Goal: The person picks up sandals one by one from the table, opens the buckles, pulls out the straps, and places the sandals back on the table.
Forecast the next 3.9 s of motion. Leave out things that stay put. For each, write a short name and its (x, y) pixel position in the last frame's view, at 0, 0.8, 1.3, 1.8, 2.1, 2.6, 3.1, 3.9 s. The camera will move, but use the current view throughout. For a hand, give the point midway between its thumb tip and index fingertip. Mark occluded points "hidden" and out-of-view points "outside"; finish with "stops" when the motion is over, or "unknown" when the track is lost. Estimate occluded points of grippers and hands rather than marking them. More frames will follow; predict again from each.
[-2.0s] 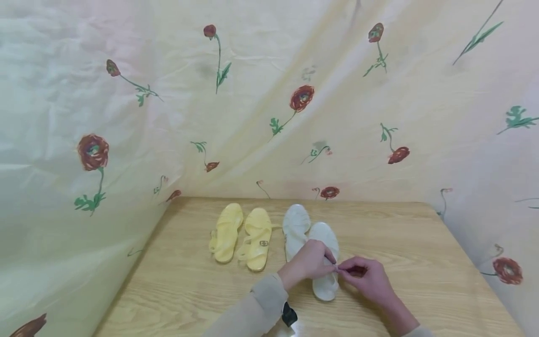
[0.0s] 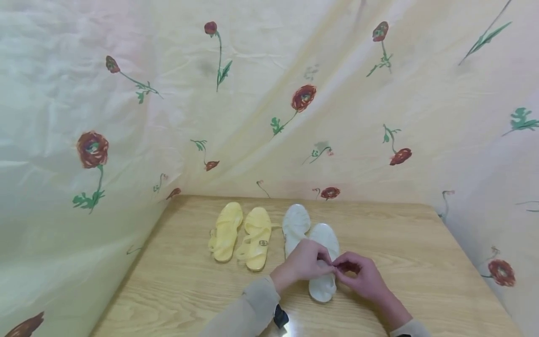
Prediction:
white sandal: (323, 262) (323, 261) (323, 261) (324, 261) (323, 261) (323, 261) (324, 261) (325, 248)
left hand: (342, 268) (343, 268) (341, 266) (340, 265) (343, 264) (339, 263) (338, 258) (312, 246)
right hand: (342, 268) (343, 268) (343, 269) (345, 269) (345, 269) (345, 269) (346, 269) (328, 273)

